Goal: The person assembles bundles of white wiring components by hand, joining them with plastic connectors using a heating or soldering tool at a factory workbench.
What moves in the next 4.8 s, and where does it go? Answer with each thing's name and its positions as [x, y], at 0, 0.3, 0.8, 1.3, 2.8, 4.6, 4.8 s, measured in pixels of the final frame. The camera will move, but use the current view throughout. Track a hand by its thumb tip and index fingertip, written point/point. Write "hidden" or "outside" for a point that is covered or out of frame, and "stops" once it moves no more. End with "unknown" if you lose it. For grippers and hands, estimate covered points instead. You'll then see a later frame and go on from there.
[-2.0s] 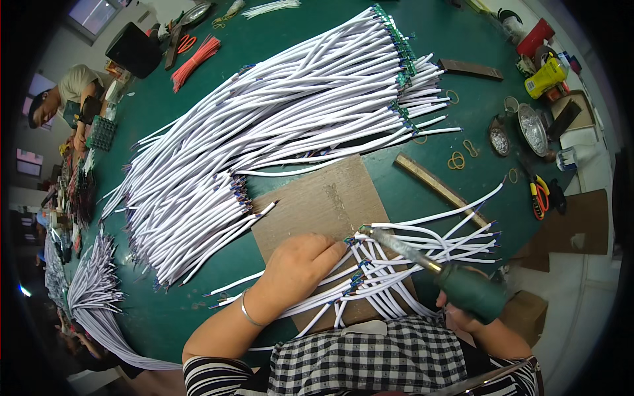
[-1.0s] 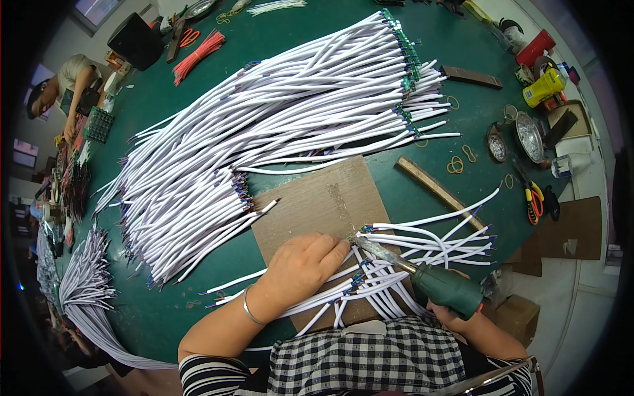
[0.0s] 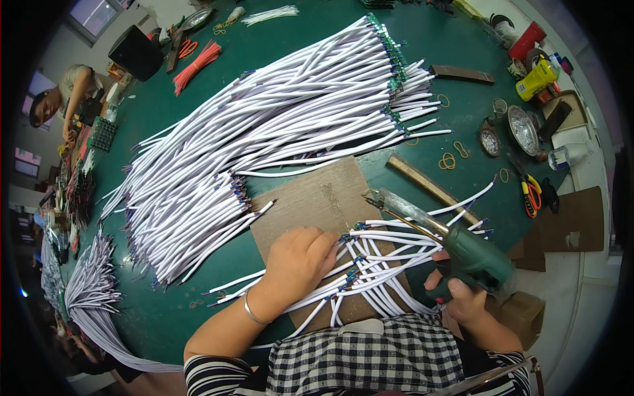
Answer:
green soldering gun: [464, 246] [443, 236] [425, 200] [420, 192] [418, 207] [443, 282] [442, 279]
left hand: [332, 252]/[336, 240] [349, 268]/[350, 259] [342, 251]/[344, 241] [342, 250]/[342, 246] [342, 247]/[336, 244] [351, 240]/[344, 241] [352, 240]/[344, 240]
right hand: [450, 284]/[449, 244] [431, 280]/[420, 240] [422, 245]/[401, 215] [420, 231]/[398, 199] [407, 255]/[392, 207] [433, 297]/[438, 278] [435, 294]/[439, 274]

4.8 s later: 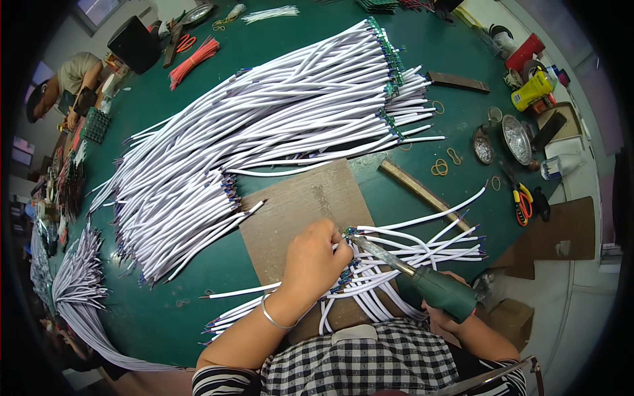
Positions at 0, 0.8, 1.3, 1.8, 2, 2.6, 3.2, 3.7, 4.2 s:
green soldering gun: [431, 284] [426, 282] [450, 276] [442, 244] [430, 211] [411, 194] [376, 207] [391, 205] [421, 280]
left hand: [341, 242]/[334, 243] [343, 243]/[334, 244] [340, 244]/[333, 243] [339, 268]/[341, 260] [337, 244]/[336, 232] [341, 236]/[341, 236] [333, 244]/[326, 239] [325, 253]/[329, 244] [322, 256]/[329, 246]
right hand: [424, 298]/[428, 279] [420, 306]/[425, 275] [430, 299]/[430, 278] [431, 283]/[423, 244] [425, 252]/[409, 218] [404, 236]/[393, 194] [369, 255]/[362, 220] [387, 254]/[372, 220] [417, 308]/[420, 273]

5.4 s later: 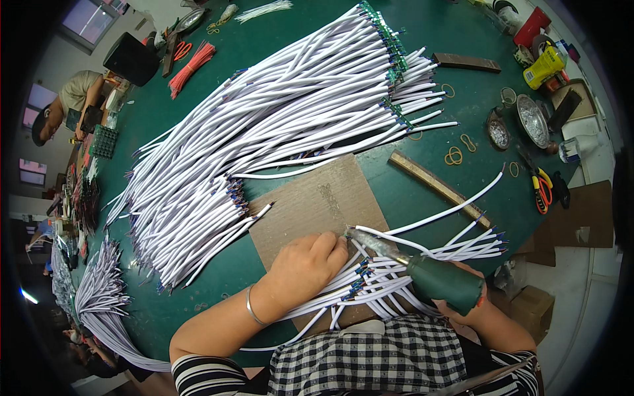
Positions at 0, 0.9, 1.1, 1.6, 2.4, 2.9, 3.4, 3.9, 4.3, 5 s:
green soldering gun: [431, 275] [487, 225] [486, 219] [477, 216] [427, 196] [407, 197] [396, 198] [396, 203] [384, 221] [374, 198]
white cable with small circuit board: [408, 246] [423, 247] [424, 247] [417, 242] [424, 229] [434, 229] [434, 231] [435, 232] [434, 231] [429, 227]
white cable with blue wire ends: hidden [297, 279] [302, 268] [288, 267] [287, 268] [280, 260] [280, 258] [279, 257] [277, 257] [276, 261]
left hand: [335, 256]/[339, 246] [340, 232]/[340, 222] [358, 214]/[361, 204] [349, 215]/[348, 209] [341, 246]/[341, 232] [340, 255]/[346, 249] [343, 255]/[349, 253] [340, 255]/[347, 253] [343, 257]/[350, 254] [345, 254]/[350, 243]
right hand: [430, 300]/[428, 276] [476, 262]/[457, 246] [472, 260]/[454, 253] [448, 264]/[440, 248] [410, 240]/[418, 211] [395, 248]/[417, 201] [396, 244]/[409, 215] [393, 250]/[408, 212] [400, 250]/[407, 208] [385, 236]/[396, 191]

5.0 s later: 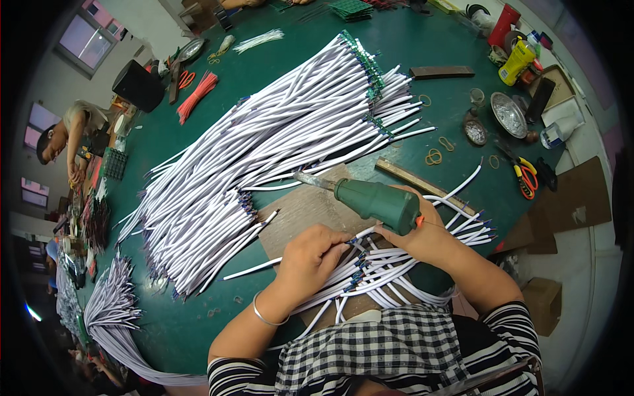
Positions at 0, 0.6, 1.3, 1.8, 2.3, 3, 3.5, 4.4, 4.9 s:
green soldering gun: [365, 199] [426, 209] [449, 254] [444, 264] [446, 275] [447, 269] [446, 276] [433, 272] [430, 270]
white cable with small circuit board: [416, 220] [406, 203] [412, 204] stops
left hand: [343, 249]/[347, 238] [344, 239]/[343, 233] [343, 246]/[342, 240] [343, 243]/[341, 238] [340, 243]/[341, 237] [345, 243]/[340, 243] [335, 249]/[337, 238] [335, 252]/[335, 246] [335, 254]/[336, 246]
right hand: [378, 231]/[383, 190] [413, 250]/[412, 227] [429, 285]/[430, 259] [423, 292]/[421, 274] [427, 298]/[425, 282] [429, 295]/[425, 271] [429, 302]/[426, 287] [426, 297]/[425, 283] [424, 296]/[423, 285]

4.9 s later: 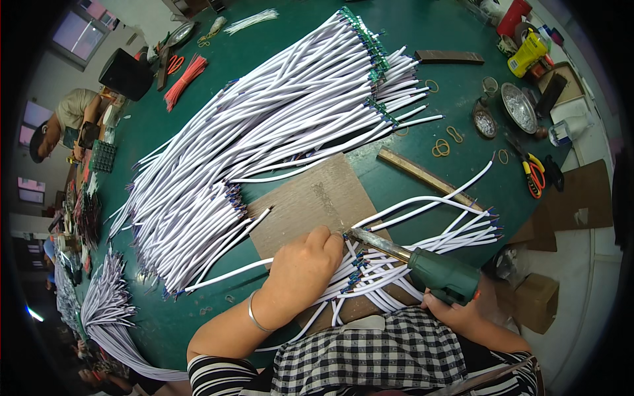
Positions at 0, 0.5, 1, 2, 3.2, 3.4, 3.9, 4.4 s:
green soldering gun: [433, 270] [433, 273] [432, 271] [428, 269] [461, 249] [451, 271] [435, 280] [451, 271]
white cable with small circuit board: [417, 199] [418, 199] [419, 199] [420, 199] [422, 211] [422, 214] [421, 207] [422, 207]
right hand: [425, 298]/[425, 286] [425, 300]/[425, 283] [425, 300]/[425, 281] [421, 300]/[422, 284] [437, 292]/[428, 274] [434, 299]/[428, 282] [427, 309]/[422, 292] [433, 301]/[431, 275]

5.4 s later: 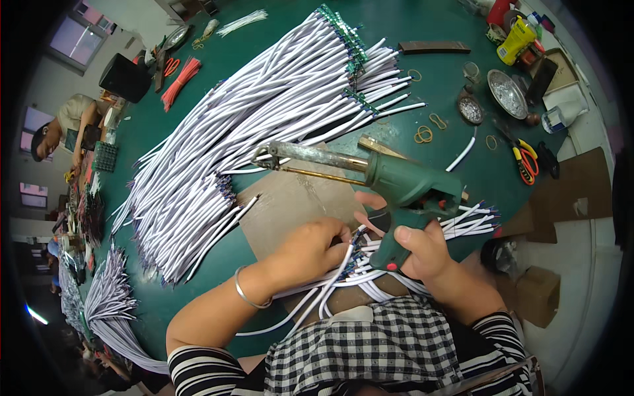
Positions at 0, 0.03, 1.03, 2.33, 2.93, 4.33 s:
green soldering gun: [396, 179] [399, 180] [385, 186] [360, 196] [361, 196] [365, 163]
white cable with small circuit board: hidden hidden [406, 181] [399, 183] [398, 183] [374, 165]
left hand: [342, 245]/[341, 238] [347, 250]/[346, 243] [326, 227]/[339, 221] [318, 232]/[314, 227] [316, 239]/[318, 230] [318, 246]/[320, 234]
right hand: [394, 234]/[382, 183] [396, 234]/[382, 182] [383, 238]/[365, 196] [356, 246]/[345, 202] [356, 245]/[346, 195] [364, 208]/[358, 165]

